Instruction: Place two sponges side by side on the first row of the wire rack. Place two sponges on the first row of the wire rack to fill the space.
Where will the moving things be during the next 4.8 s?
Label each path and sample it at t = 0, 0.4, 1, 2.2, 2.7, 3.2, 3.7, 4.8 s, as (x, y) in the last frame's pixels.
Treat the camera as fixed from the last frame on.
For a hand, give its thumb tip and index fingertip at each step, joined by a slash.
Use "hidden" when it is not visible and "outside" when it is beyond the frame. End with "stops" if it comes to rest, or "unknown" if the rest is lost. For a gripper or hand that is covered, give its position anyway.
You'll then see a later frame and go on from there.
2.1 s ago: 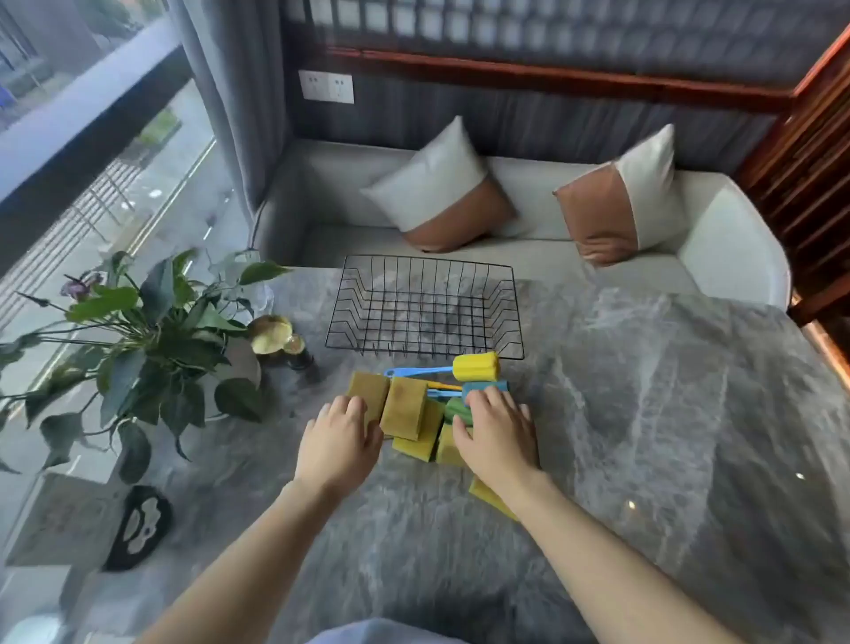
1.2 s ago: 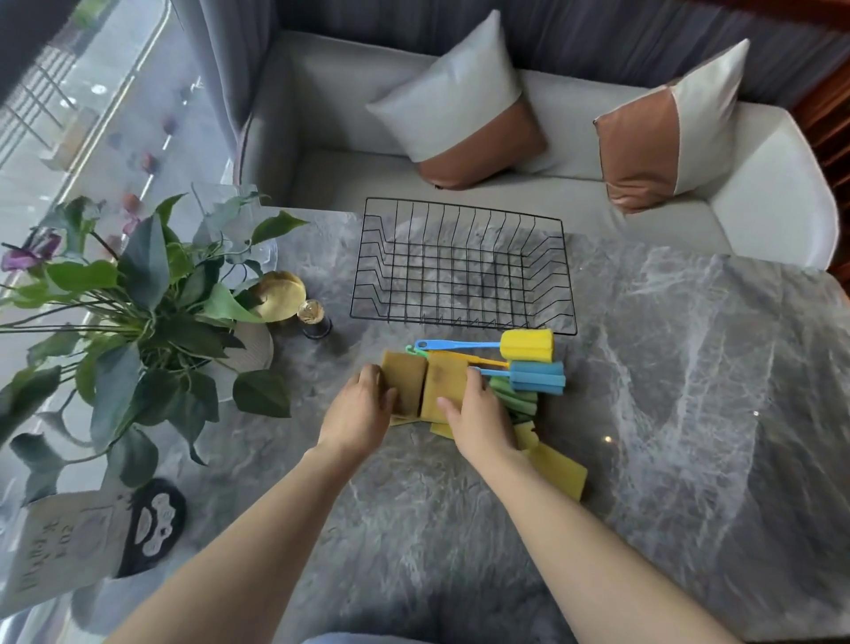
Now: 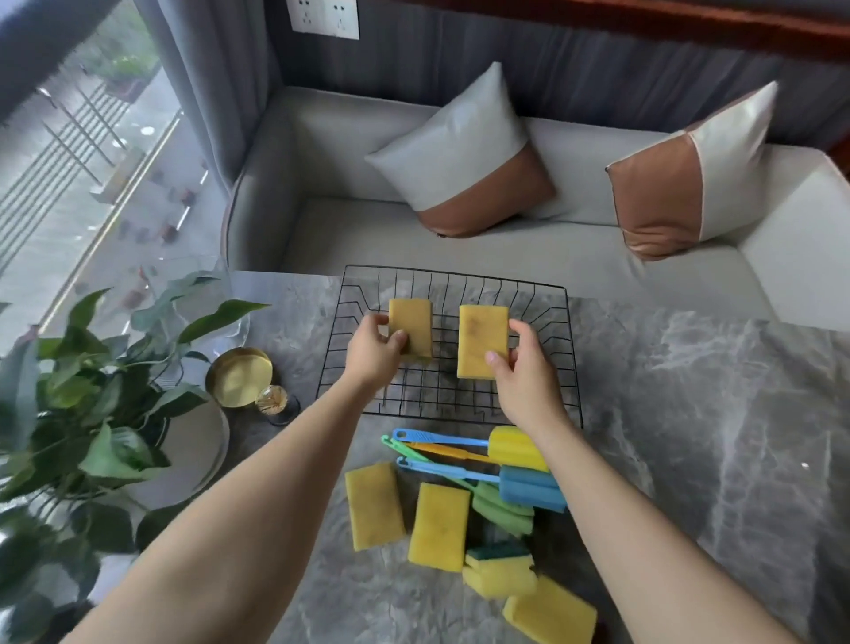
brownish yellow sponge: (410, 327) (411, 327) (380, 324) stops
stained yellow sponge: (483, 341) (467, 335) (432, 330) (419, 323) stops
dark yellow sponge: (375, 505) (375, 505) (375, 505) (375, 505) (376, 498) (366, 466) (449, 355) (460, 331)
bright yellow sponge: (440, 527) (440, 527) (440, 527) (440, 527) (429, 516) (438, 491) (535, 368) (502, 332)
left hand: (400, 329)/(390, 318) (397, 331)/(384, 311) (372, 376)/(335, 339) (372, 515)/(342, 494) (368, 512)/(349, 493) (354, 476)/(339, 451) (442, 354)/(423, 338) (457, 351)/(446, 313)
right hand: (491, 352)/(507, 323) (473, 340)/(485, 319) (438, 335)/(451, 317) (451, 513)/(472, 513) (432, 507)/(460, 495) (446, 482)/(464, 471) (550, 358)/(569, 352) (517, 319)/(528, 313)

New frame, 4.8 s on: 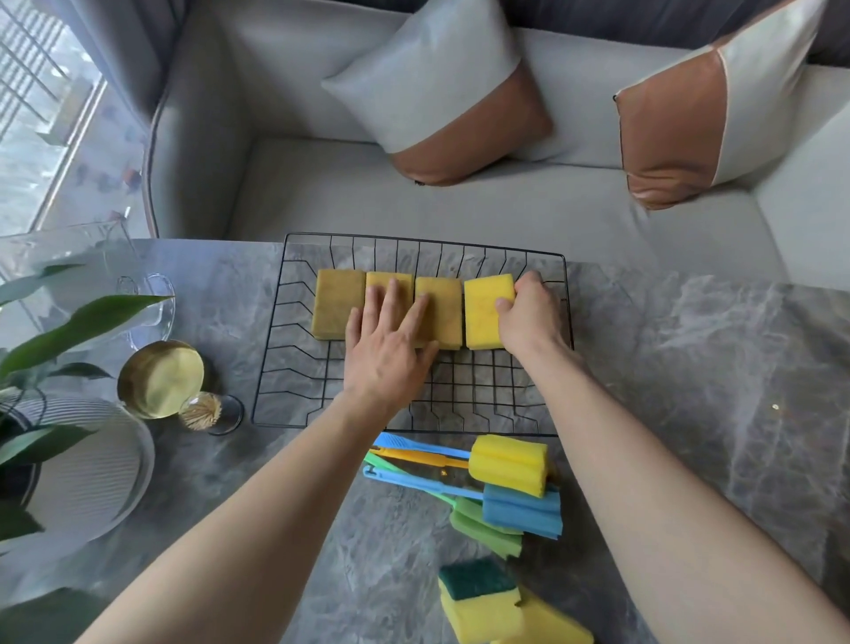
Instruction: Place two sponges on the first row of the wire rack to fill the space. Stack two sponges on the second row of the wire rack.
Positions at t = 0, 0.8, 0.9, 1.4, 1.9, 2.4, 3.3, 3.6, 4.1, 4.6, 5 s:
yellow sponge with green pad: (481, 600) (481, 600) (481, 600) (481, 600) (485, 602) (481, 571) (367, 479) (353, 336) (342, 290) (330, 294) (330, 294)
yellow sponge: (549, 627) (549, 627) (549, 627) (549, 627) (534, 639) outside (483, 529) (448, 367) (405, 289) (386, 288) (383, 288)
left hand: (435, 339)/(420, 291) (431, 337)/(420, 292) (433, 340)/(421, 293) (420, 508)/(407, 445) (480, 643)/(445, 600) (475, 594)/(451, 588) (339, 486)/(329, 499) (326, 334)/(320, 343) (313, 283)/(306, 291) (322, 320)/(293, 282) (327, 323)/(292, 282)
right hand: (507, 297)/(521, 289) (471, 341)/(499, 303) (472, 342)/(499, 303) (582, 527)/(591, 494) outside/(557, 614) outside (499, 523)/(518, 536) (462, 356)/(481, 365) (419, 278)/(434, 288) (399, 279)/(413, 289) (397, 281)/(412, 293)

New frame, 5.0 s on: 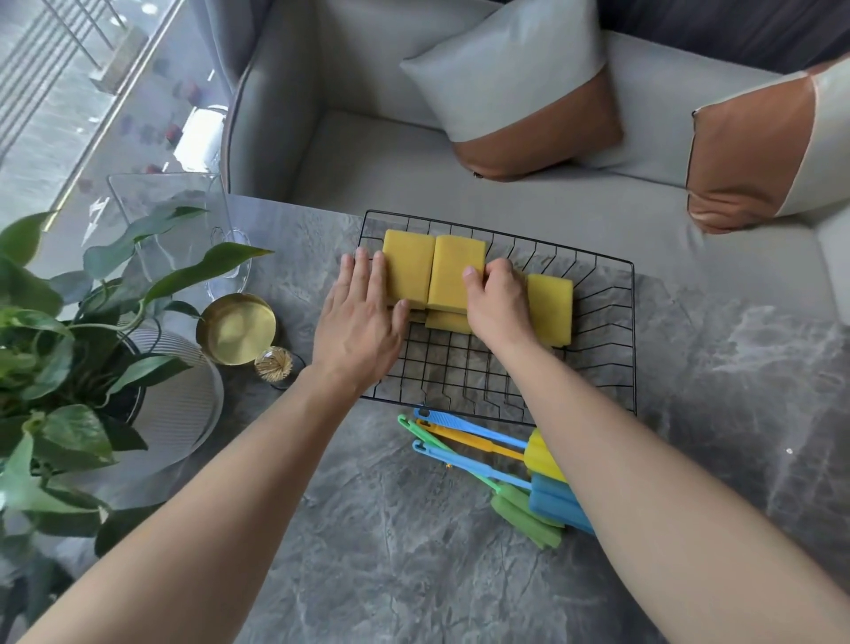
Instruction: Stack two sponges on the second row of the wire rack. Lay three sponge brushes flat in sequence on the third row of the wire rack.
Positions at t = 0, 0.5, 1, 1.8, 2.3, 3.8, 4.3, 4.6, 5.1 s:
yellow sponge brush with blue handle: (531, 449) (531, 449) (549, 468) (556, 460) (562, 479) (538, 358) (539, 357) (557, 360) (549, 364)
blue sponge brush: (537, 491) (537, 491) (537, 491) (574, 549) (554, 564) (523, 384) (534, 388) (541, 388) (540, 393)
left hand: (402, 297)/(372, 254) (407, 377)/(391, 349) (476, 517)/(470, 484) (558, 562)/(571, 508) (536, 566)/(559, 527) (527, 396)/(536, 361) (543, 399)/(550, 363) (547, 401)/(545, 367) (541, 400)/(538, 379)
right hand: (472, 267)/(482, 281) (491, 372)/(510, 366) (550, 504)/(563, 465) (591, 501)/(600, 462) (607, 512)/(611, 476) (564, 382)/(568, 354) (576, 373)/(571, 349) (573, 366)/(574, 355) (573, 377)/(573, 363)

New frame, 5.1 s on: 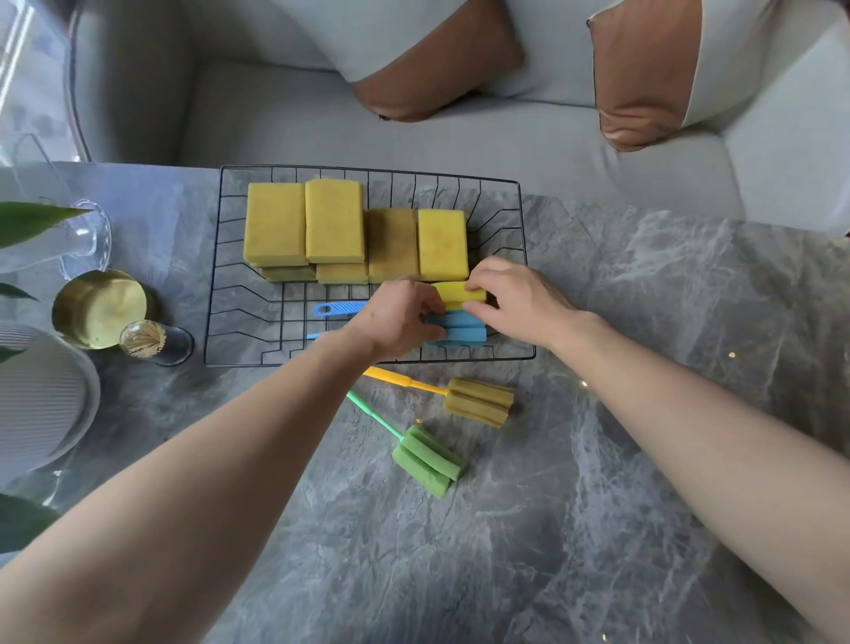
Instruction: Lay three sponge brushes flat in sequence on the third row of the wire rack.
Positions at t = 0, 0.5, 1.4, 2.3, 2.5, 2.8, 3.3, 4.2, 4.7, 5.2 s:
green sponge brush: (406, 442) (406, 442) (406, 442) (403, 497) (402, 501) (434, 407) (432, 338) (452, 331) (462, 331) (462, 331)
ochre sponge brush with orange handle: (452, 393) (452, 393) (452, 393) (450, 426) (457, 405) (455, 298) (449, 284) (472, 294) stops
left hand: (440, 333)/(437, 313) (439, 327)/(437, 313) (410, 359)/(410, 320) (415, 491)/(436, 443) (421, 489)/(443, 433) (452, 401)/(462, 340) (452, 344)/(461, 296) (475, 338)/(455, 268) (468, 333)/(459, 275) (471, 332)/(460, 273)
right hand: (467, 304)/(470, 291) (464, 297)/(468, 291) (479, 337)/(484, 296) (470, 441)/(473, 410) (483, 420)/(488, 384) (478, 311)/(487, 281) (483, 293)/(477, 268) (497, 330)/(484, 279) stops

